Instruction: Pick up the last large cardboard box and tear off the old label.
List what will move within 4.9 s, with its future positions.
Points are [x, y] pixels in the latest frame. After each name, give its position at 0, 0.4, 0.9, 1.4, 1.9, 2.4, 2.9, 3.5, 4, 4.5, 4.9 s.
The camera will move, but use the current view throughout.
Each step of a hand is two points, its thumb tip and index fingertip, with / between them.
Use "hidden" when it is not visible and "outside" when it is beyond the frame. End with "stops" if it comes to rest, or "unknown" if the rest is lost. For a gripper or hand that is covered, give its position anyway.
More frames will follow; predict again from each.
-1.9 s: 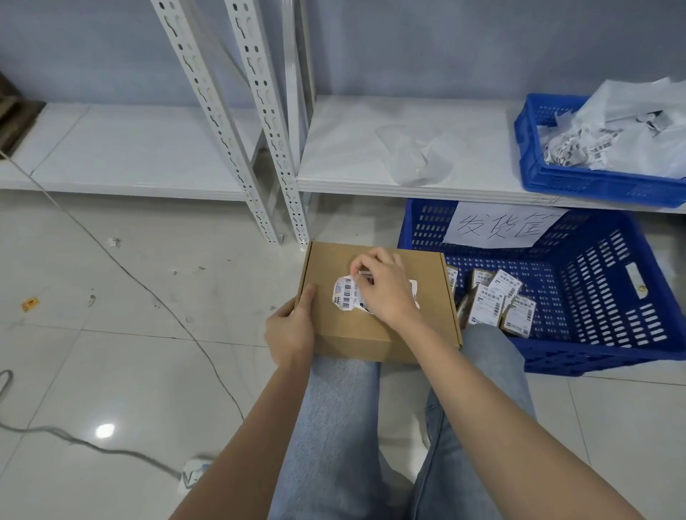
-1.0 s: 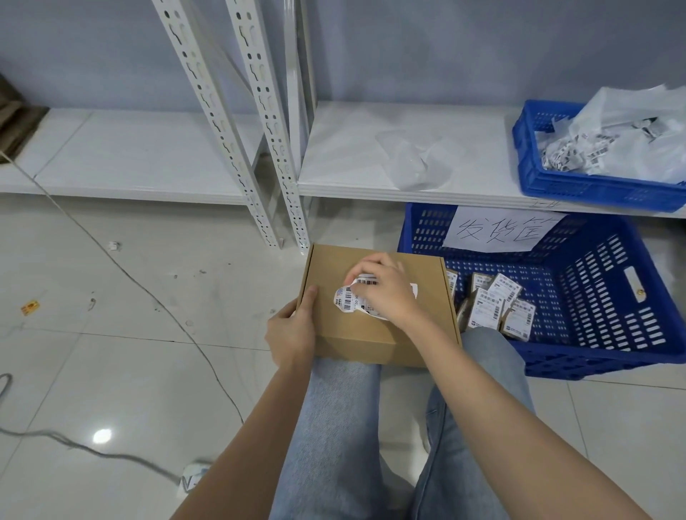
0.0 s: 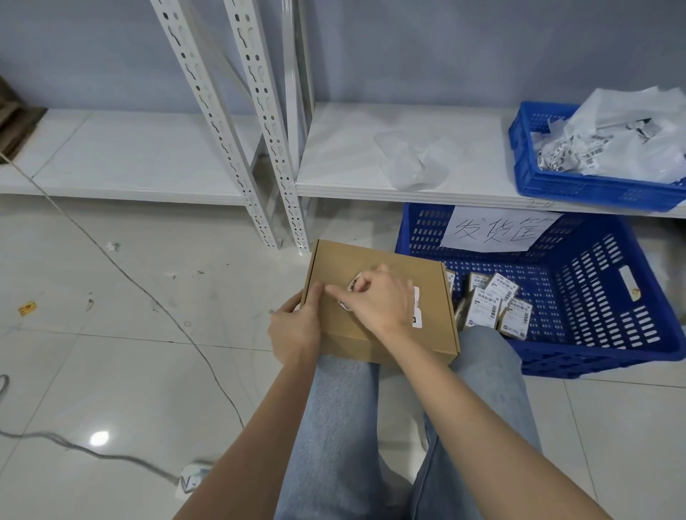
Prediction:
old white shipping label: [379, 300] [377, 296] [377, 296] [375, 297] [377, 298] [375, 296] [367, 293] [366, 292] [361, 292] [365, 295] [370, 295]
right hand: [328, 287]/[356, 302] [351, 295]/[359, 302] [354, 289]/[356, 303] [359, 255]/[368, 297] [358, 298]/[379, 307] [377, 267]/[376, 265] [373, 274]/[366, 270] [376, 274]/[368, 267] [365, 274]/[359, 274] [376, 277]/[355, 281] [379, 271]/[364, 282]

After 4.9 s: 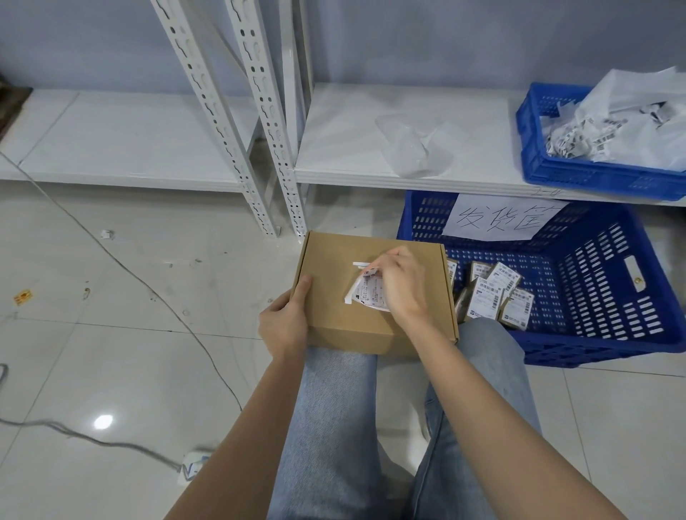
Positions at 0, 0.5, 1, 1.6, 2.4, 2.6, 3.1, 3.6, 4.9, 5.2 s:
right hand: [382, 264]/[366, 275] [369, 269]/[370, 247] [333, 284]/[379, 270] [367, 294]/[382, 272] [372, 287]/[378, 286] [376, 284]/[381, 291] [374, 298]/[388, 302] [380, 289]/[388, 299] [394, 309]/[395, 306] [405, 302]/[400, 299]

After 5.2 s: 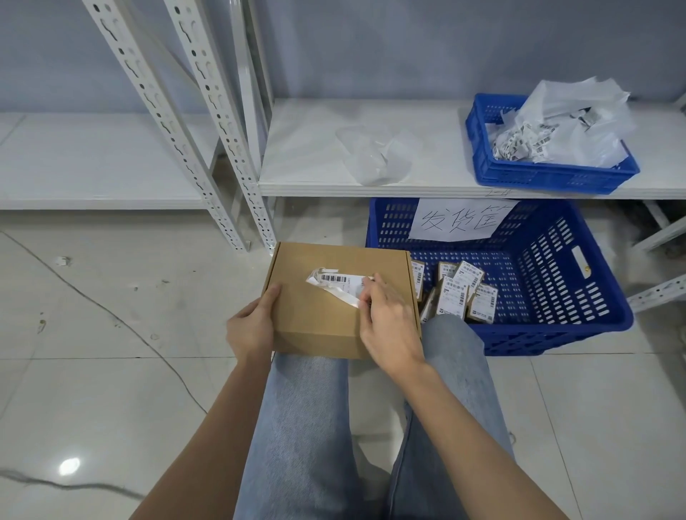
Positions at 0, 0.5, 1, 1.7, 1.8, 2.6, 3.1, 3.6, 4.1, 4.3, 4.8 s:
right hand: [369, 304]/[364, 301] [370, 307]/[365, 291] [378, 306]/[376, 307] [377, 319]/[377, 311] [386, 309]/[381, 306] [363, 305]/[362, 299] [364, 293]/[368, 292] [375, 305]/[373, 296] [383, 293]/[381, 291] [380, 299]/[378, 288] [386, 296]/[380, 291]

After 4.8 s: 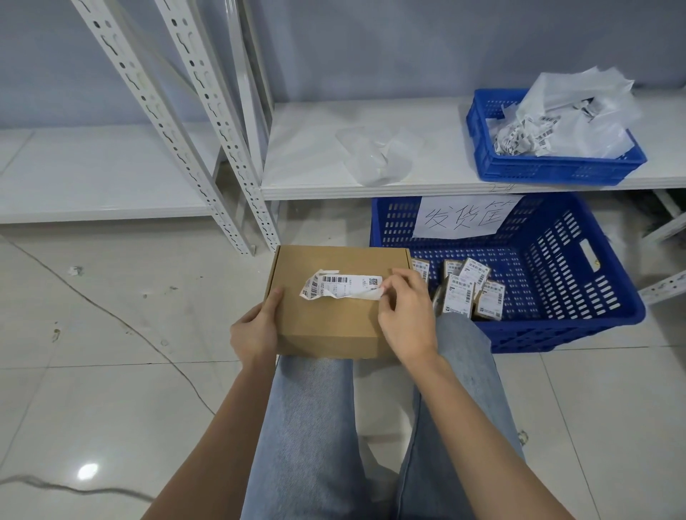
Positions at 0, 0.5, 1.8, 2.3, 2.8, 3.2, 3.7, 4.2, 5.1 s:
right hand: [389, 296]/[382, 291] [388, 293]/[385, 289] [380, 281]/[381, 285] [377, 273]/[376, 287] [380, 280]/[379, 274] [373, 277]/[365, 275] [371, 286]/[384, 277] [374, 281]/[369, 282] [374, 279]/[373, 277]

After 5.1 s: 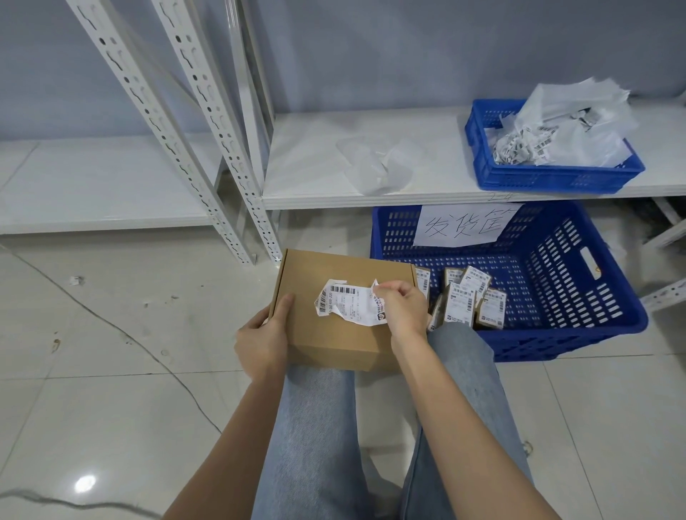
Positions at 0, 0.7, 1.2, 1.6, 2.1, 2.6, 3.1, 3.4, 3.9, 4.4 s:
right hand: [376, 289]/[374, 287] [363, 292]/[373, 284] [365, 292]/[374, 282] [360, 285]/[371, 277] [364, 285]/[377, 277] [366, 283]/[377, 277] [366, 282]/[376, 275] [366, 280]/[376, 275] [365, 279]/[376, 268] [368, 282]/[380, 275]

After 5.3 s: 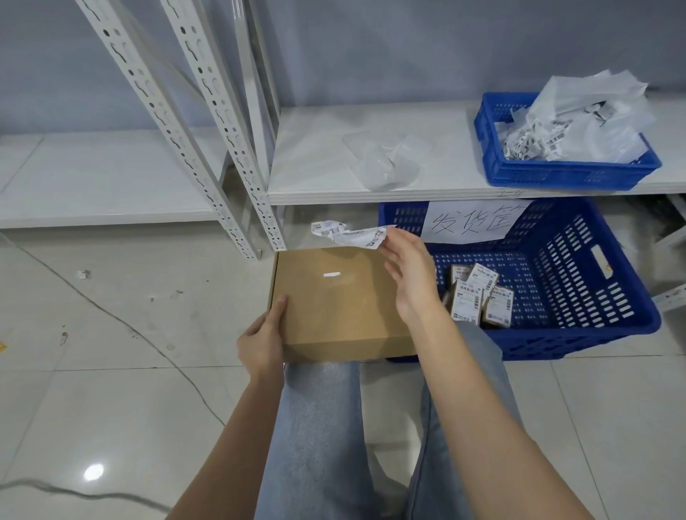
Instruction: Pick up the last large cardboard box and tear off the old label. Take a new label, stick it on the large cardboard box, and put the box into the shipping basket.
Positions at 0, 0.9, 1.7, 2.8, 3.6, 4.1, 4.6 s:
large brown cardboard box: [343, 302] [425, 199] [417, 165] [427, 157] [424, 130] [340, 141] [327, 161]
old white shipping label: [352, 235] [422, 176] [430, 142] [526, 125] stops
left hand: [283, 296]/[282, 306] [384, 169]/[374, 180] [395, 154]/[379, 147] [506, 153]/[501, 163] [398, 125]/[382, 121] [312, 141]/[297, 147] [299, 151]/[284, 150]
right hand: [384, 233]/[386, 231] [445, 178]/[451, 168] [448, 138]/[455, 136] [530, 130]/[571, 128] [451, 134]/[468, 148] [367, 136]/[385, 143] [404, 154]/[429, 147]

